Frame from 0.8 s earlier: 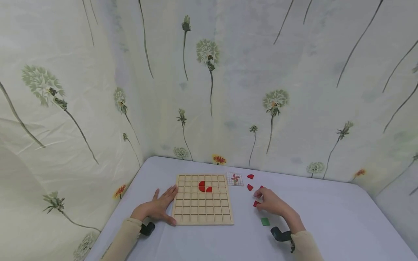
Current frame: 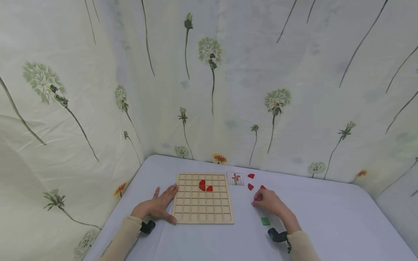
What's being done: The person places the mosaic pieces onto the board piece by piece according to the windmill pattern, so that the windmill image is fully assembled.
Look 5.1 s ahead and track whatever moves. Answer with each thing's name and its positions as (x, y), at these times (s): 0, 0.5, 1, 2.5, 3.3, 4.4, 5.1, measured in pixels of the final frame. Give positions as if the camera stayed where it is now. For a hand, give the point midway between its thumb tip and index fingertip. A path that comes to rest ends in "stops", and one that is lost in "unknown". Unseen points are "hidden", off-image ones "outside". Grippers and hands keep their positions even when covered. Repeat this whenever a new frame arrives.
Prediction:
red quarter-circle mosaic piece: (256, 201) (251, 200) (251, 202) (235, 191) (217, 188) stops
right hand: (259, 199) (254, 199) (256, 196) (240, 190) (224, 186) stops

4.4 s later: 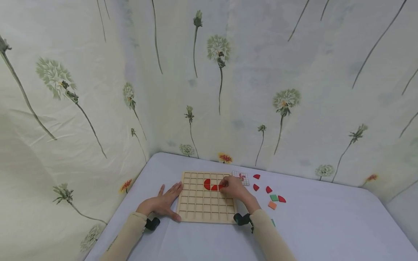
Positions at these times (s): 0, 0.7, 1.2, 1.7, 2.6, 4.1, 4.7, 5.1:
red quarter-circle mosaic piece: (256, 187) (256, 187) (256, 187) (255, 187) (254, 188) (238, 190) (211, 191) (202, 194)
right hand: (227, 185) (228, 186) (235, 185) (253, 184) (261, 187) (243, 189) (217, 191) (210, 194)

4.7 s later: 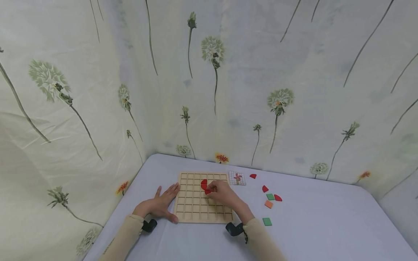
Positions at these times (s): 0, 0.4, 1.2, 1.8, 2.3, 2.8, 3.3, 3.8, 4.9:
red quarter-circle mosaic piece: (208, 191) (199, 195) stops
right hand: (214, 191) (207, 194) (204, 192) (204, 191) (205, 190) (205, 190) (215, 191) (246, 185) (273, 189)

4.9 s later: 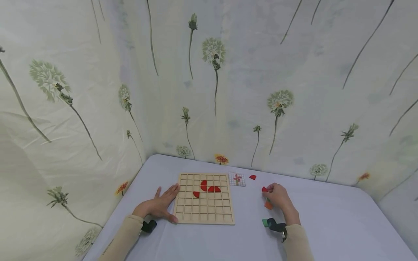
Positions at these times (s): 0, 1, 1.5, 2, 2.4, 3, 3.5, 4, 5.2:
red quarter-circle mosaic piece: (265, 190) (258, 194) (257, 194) (255, 192) (255, 195) (255, 195) (255, 193) (251, 191) (208, 196)
right hand: (272, 190) (266, 185) (264, 192) (259, 191) (259, 187) (264, 188) (262, 192) (257, 190) (215, 194)

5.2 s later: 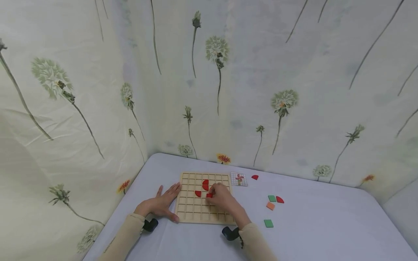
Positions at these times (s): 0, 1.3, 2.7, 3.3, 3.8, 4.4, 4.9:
right hand: (216, 194) (212, 192) (218, 191) (255, 192) (282, 193) (285, 198) (285, 198)

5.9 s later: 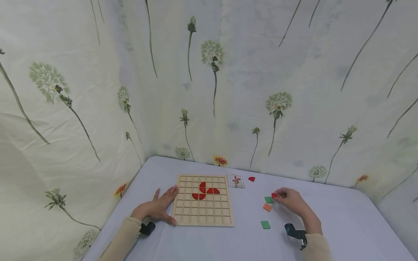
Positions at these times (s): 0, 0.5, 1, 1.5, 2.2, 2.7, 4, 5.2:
red quarter-circle mosaic piece: (275, 195) (258, 194) (237, 195) (220, 196) (212, 195) stops
right hand: (279, 195) (263, 193) (242, 194) (226, 194) (218, 193) (217, 194) (244, 177) (259, 178)

